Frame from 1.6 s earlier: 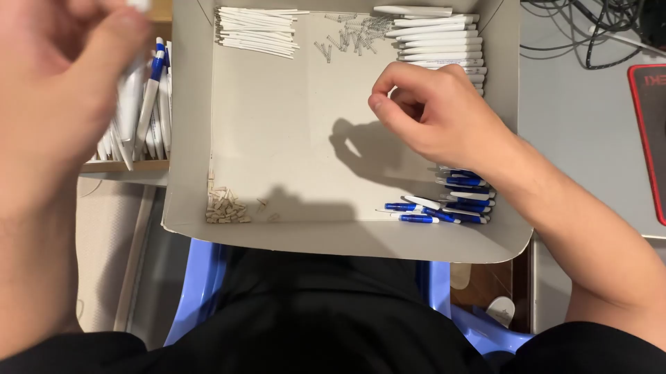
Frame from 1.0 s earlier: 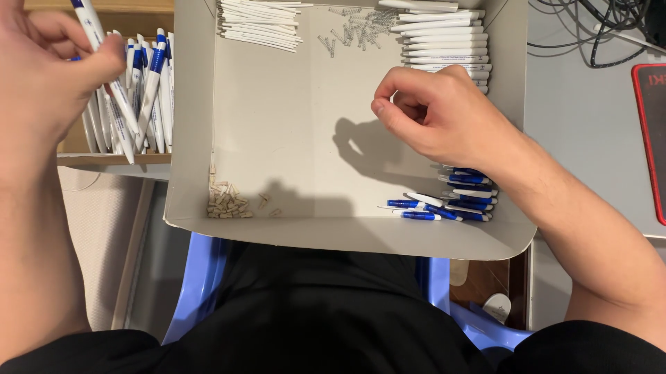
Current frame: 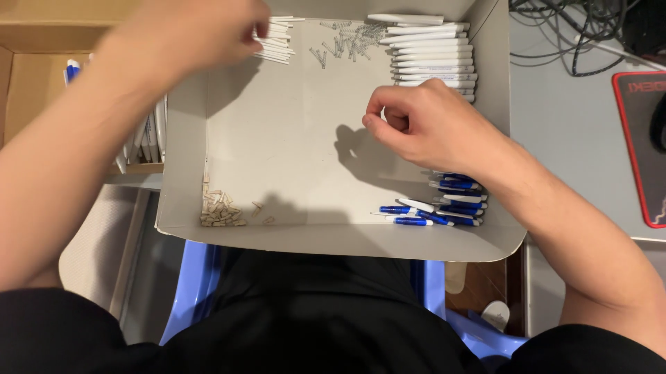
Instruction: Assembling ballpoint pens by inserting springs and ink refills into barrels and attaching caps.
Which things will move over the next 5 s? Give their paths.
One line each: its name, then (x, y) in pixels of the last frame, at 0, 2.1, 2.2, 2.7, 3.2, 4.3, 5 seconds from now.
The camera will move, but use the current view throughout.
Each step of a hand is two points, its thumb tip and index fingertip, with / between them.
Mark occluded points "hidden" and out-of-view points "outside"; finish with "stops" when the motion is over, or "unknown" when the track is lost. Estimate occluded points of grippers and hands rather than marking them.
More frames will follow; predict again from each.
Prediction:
thin white ink refill: hidden hidden (290, 60) (277, 52) (284, 143) (303, 167) (304, 176)
small metal spring: hidden hidden hidden hidden (369, 120) (351, 152) (352, 163)
right hand: (373, 121)/(376, 133) (382, 40)/(391, 54) (390, 54)/(412, 76) (412, 88)/(411, 97) (380, 125)/(380, 118) (365, 153)/(366, 150) (359, 167)/(356, 164)

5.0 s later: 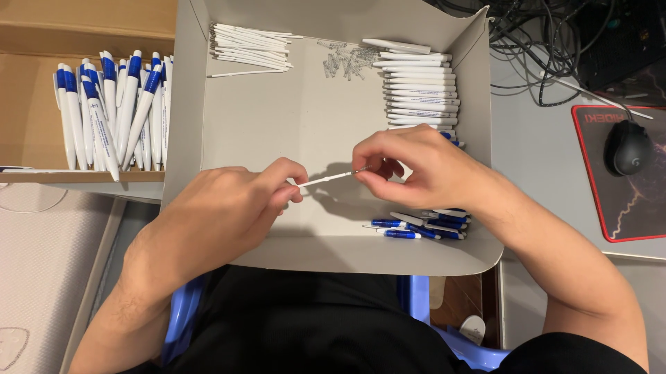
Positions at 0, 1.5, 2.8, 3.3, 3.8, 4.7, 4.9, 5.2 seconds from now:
thin white ink refill: (309, 183) (310, 201) (305, 188) (303, 186) (302, 187) (298, 163) (289, 171) hidden
small metal spring: (357, 171) (345, 191) (336, 179) (333, 173) (329, 176) hidden hidden hidden
white pen barrel: hidden hidden hidden (408, 129) (386, 148) (353, 159) (343, 172) (352, 161)
left hand: (291, 197)/(291, 188) (300, 209)/(293, 207) (291, 191)/(286, 196) (291, 187)/(283, 196) (290, 188)/(282, 197) (282, 164)/(288, 160) (290, 174)/(299, 150) (294, 184)/(304, 139)
right hand: (363, 175)/(361, 172) (347, 195)/(359, 195) (415, 97)/(411, 95) (455, 90)/(462, 97) (434, 117)/(435, 120) (396, 161)/(382, 142) (376, 181)/(353, 167) (367, 179)/(359, 176)

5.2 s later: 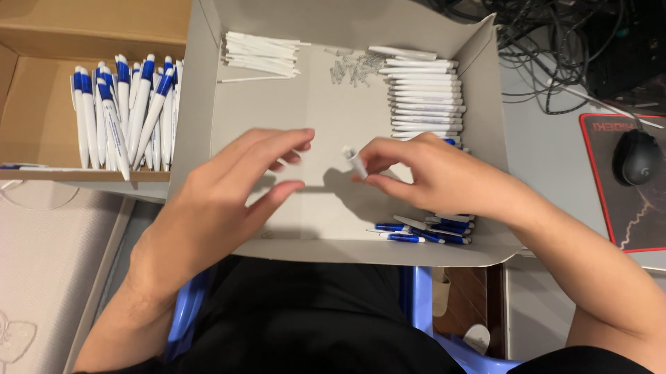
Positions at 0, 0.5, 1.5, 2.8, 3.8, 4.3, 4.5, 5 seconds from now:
white pen barrel: (356, 163) (362, 159) (360, 166) (350, 171) (346, 134) (346, 129) (352, 148) (355, 169)
small beige plastic plunger: hidden hidden hidden (354, 181) (342, 124) (338, 117) (350, 139) (355, 153)
blue pen cap with white clip: hidden hidden hidden (388, 228) (372, 162) (401, 132) (397, 160) (391, 167)
left hand: (299, 184)/(309, 140) (252, 197)/(229, 216) (230, 209)/(236, 204) (350, 179)/(354, 178) (348, 122)/(339, 119) (347, 115)/(336, 113) (360, 146)/(347, 137) (360, 158)/(351, 152)
right hand: (370, 181)/(363, 178) (368, 182)/(374, 182) (374, 184)/(379, 187) (393, 237)/(399, 229) (372, 166)/(362, 162) (391, 149)/(391, 140) (369, 163)/(372, 146) (355, 169)/(362, 157)

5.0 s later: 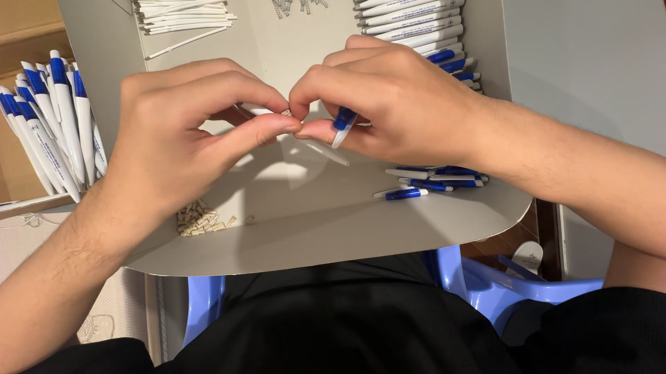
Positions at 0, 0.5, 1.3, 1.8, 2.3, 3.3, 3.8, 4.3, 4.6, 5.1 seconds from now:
white pen barrel: (297, 135) (301, 144) (293, 137) (283, 120) (281, 116) (283, 124) (280, 111) (253, 90) (233, 80) (217, 105)
small beige plastic plunger: (290, 114) (294, 121) (316, 91) (308, 92) (306, 103) (300, 116) (288, 104) (262, 81) (258, 65) (275, 80)
blue pen cap with white clip: (344, 121) (346, 129) (367, 86) (370, 88) (364, 95) (358, 104) (359, 82) (331, 55) (335, 67) (341, 67)
left hand: (299, 118)/(285, 114) (300, 122)/(290, 120) (308, 138)/(276, 118) (299, 134)/(293, 82) (294, 128)/(294, 88) (293, 139)/(287, 113) (295, 132)/(283, 94) (281, 101)/(251, 77) (254, 74)/(246, 65) (262, 85)/(268, 74)
right hand: (296, 135)/(302, 116) (300, 133)/(304, 120) (332, 79)/(337, 93) (319, 83)/(320, 89) (322, 96)/(316, 97) (305, 118)/(314, 109) (339, 101)/(325, 79) (325, 65)/(282, 47) (322, 76)/(315, 49) (325, 80)/(325, 55)

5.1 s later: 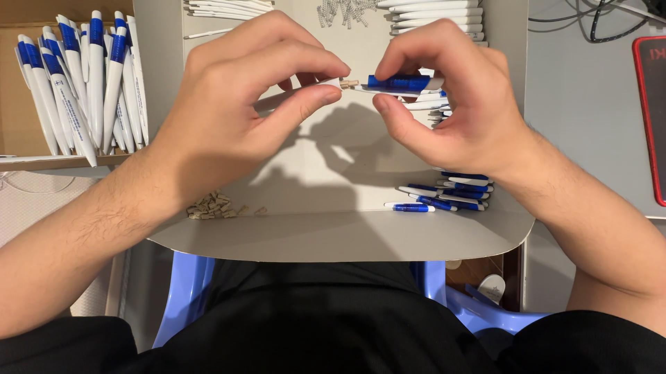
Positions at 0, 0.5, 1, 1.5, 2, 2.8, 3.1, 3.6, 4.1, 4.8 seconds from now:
white pen barrel: (291, 96) (294, 101) (295, 101) (296, 104) (299, 107) (308, 116) (312, 125) (312, 107) (311, 118) (313, 117)
small beige plastic plunger: (350, 83) (352, 92) (352, 94) (351, 97) hidden hidden hidden hidden hidden hidden
blue pen cap with white clip: (401, 83) (393, 91) (393, 90) (389, 93) (375, 99) (372, 104) (360, 123) (370, 97) (365, 113) (363, 113)
left hand: (337, 86)/(344, 77) (341, 94)/(349, 83) (340, 96)/(348, 87) (341, 99)/(349, 89) (340, 106)/(350, 95) (343, 134)/(348, 110) (347, 142)/(357, 121) (335, 111)/(339, 109) (342, 128)/(343, 111) (346, 147)/(346, 104)
right hand: (382, 92)/(390, 70) (375, 99)/(380, 85) (374, 99)/(380, 85) (374, 102)/(377, 89) (362, 113)/(372, 85) (359, 117)/(378, 98) (359, 116)/(376, 116) (370, 98)/(367, 91) (375, 97)/(392, 127) (376, 108)/(380, 127)

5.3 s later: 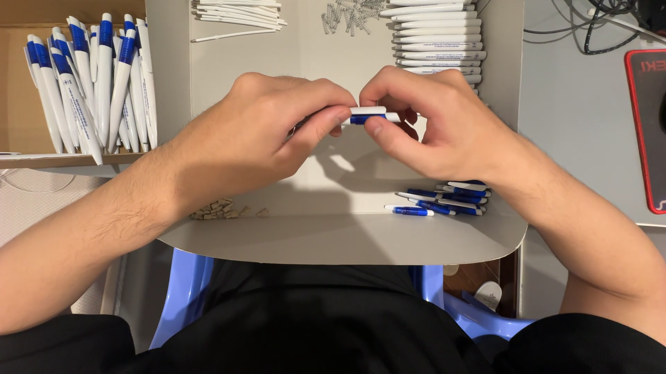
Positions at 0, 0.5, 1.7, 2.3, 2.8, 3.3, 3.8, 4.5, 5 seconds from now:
white pen barrel: (312, 121) (318, 121) (316, 122) (319, 118) (319, 122) (316, 120) (320, 124) (285, 78) (84, 79)
blue pen cap with white clip: (370, 116) (365, 119) (370, 114) (370, 113) (364, 120) (365, 115) (360, 122) (337, 58) (79, 23)
left hand: (338, 114)/(348, 124) (347, 136)/(347, 116) (338, 118)/(348, 129) (346, 131)/(353, 117) (346, 135)/(350, 115) (340, 122)/(350, 110) (347, 140)/(346, 124) (322, 83)/(321, 61) (98, 33)/(67, 27)
right hand: (371, 121)/(373, 117) (372, 110)/(377, 134) (371, 120)/(376, 127) (367, 121)/(369, 117) (371, 111)/(391, 141) (368, 120)/(382, 125) (369, 117)/(395, 140) (388, 97)/(375, 119) (388, 102)/(405, 131)

